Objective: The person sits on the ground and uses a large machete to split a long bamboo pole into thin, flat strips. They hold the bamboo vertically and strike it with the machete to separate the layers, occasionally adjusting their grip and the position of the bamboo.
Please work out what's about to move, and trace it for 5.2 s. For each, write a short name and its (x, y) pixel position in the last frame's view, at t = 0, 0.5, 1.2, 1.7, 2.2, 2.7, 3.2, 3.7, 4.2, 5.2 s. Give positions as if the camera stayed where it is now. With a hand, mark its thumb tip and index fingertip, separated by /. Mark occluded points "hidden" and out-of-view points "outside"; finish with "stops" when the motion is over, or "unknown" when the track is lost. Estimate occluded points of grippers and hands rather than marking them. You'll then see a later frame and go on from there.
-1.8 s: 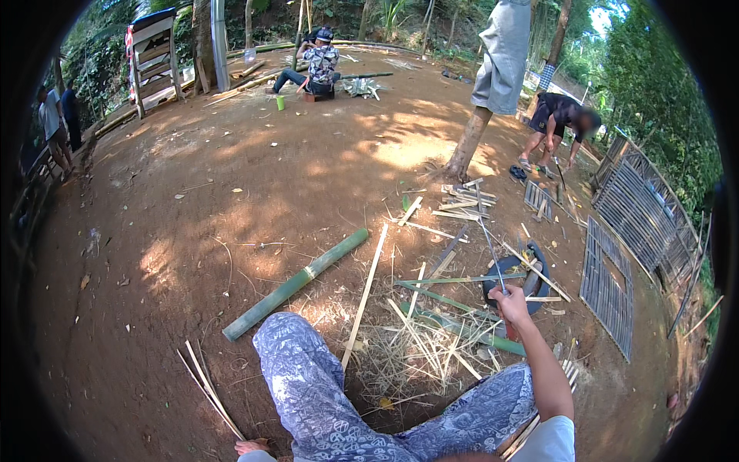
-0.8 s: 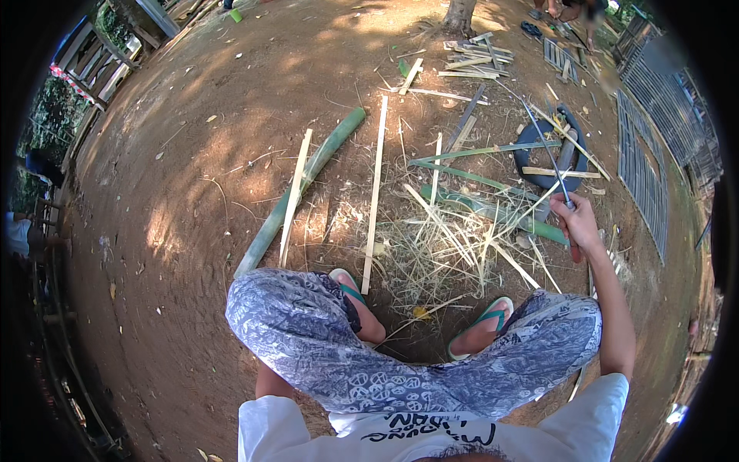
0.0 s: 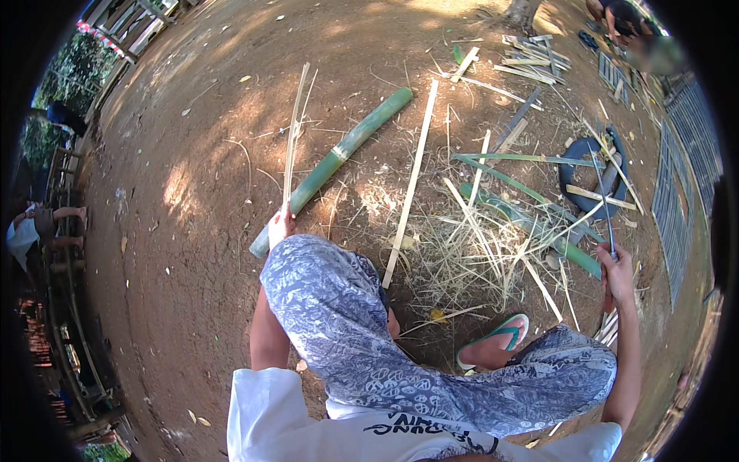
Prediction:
machete with wooden handle: (608, 225) (594, 199) (467, 39) (623, 71) (583, 202) (579, 232) (570, 228) (582, 206) (592, 160) (499, 252)
bundle of thin pale bamboo strips: (288, 185) (243, 231) (391, 124) (275, 160) (249, 292) (258, 251) stops
flat bamboo slat, green on one side: (412, 181) (412, 181) (412, 181) (412, 181) (412, 181) (412, 181) (411, 171) (425, 164) (498, 127) (464, 201)
left hand: (282, 205)/(288, 220) (252, 256)/(259, 264) (326, 181)/(310, 198) (270, 218)/(267, 235) (264, 297)/(257, 301) (295, 178)/(289, 163) (398, 244)/(390, 234) (417, 196)/(417, 195) (494, 152)/(491, 152) (464, 227)/(470, 239)
right hand: (598, 246)/(598, 248) (587, 231)/(588, 230) (441, 66)/(446, 77) (598, 83)/(596, 99) (582, 231)/(585, 228) (576, 253)/(580, 243) (571, 255)/(573, 240) (579, 234)/(582, 223) (573, 198)/(572, 201) (473, 292)/(480, 270)

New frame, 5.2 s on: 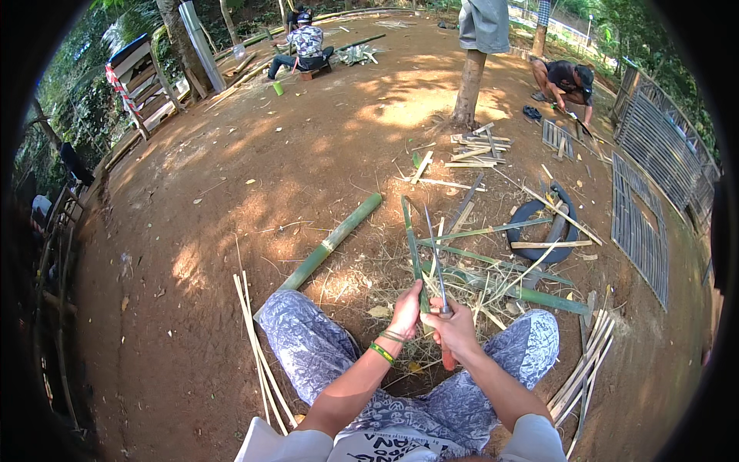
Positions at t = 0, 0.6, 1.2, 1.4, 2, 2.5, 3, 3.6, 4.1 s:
machete with wooden handle: (441, 286) (457, 279) (470, 263) (450, 259) (454, 239) (445, 249) stops
flat bamboo slat, green on one side: (416, 260) (419, 261) (413, 236) (408, 233) (420, 264) (443, 281) (450, 288) stops
left hand: (419, 280)/(427, 290) (425, 312)/(426, 283) (358, 242)/(366, 245) (349, 235)/(368, 242) (399, 282)/(413, 279) (439, 297)/(438, 287) (451, 302)/(446, 287) (451, 305)/(449, 291) (453, 306)/(449, 292)
right hand: (426, 315)/(432, 303) (434, 310)/(443, 296) (457, 304)/(453, 293) (446, 309)/(438, 298) (486, 305)/(437, 283) (482, 308)/(443, 290) (490, 313)/(451, 294) stops

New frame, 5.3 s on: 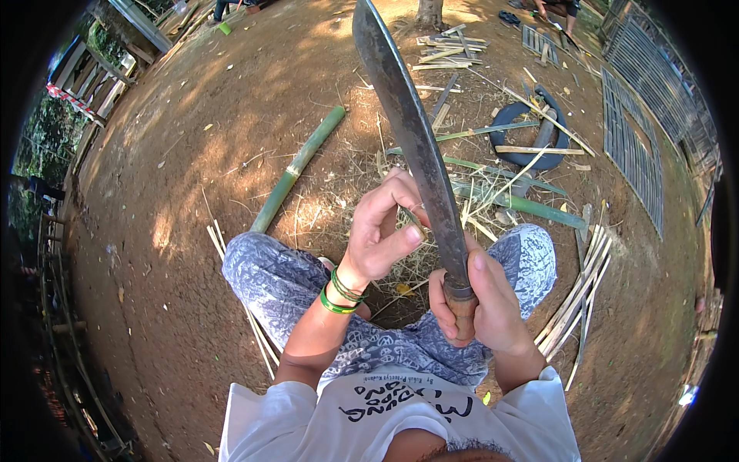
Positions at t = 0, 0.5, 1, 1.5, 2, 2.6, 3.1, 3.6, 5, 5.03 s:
machete with wooden handle: (424, 158) (414, 165) (414, 164) (415, 161) (411, 162) (401, 162) (372, 188) (360, 195) (372, 187) (382, 180)
flat bamboo slat, green on one side: (409, 215) (413, 217) (411, 216) (398, 209) (399, 208) (403, 210) (401, 199) stops
left hand: (420, 239)/(418, 213) (419, 236)/(416, 214) (420, 234)/(414, 213) (416, 235)/(410, 213) (415, 238)/(402, 213) (418, 246)/(411, 217) (412, 243)/(425, 221) (412, 250)/(422, 223) (411, 255)/(410, 224) (411, 256)/(408, 222)
right hand: (478, 246)/(426, 223) (474, 251)/(423, 224) (473, 248)/(424, 220) (472, 245)/(420, 219) (470, 250)/(419, 219) (459, 260)/(427, 216) (437, 283)/(431, 220) (432, 291)/(426, 224) (444, 280)/(421, 228) (449, 275)/(420, 228)

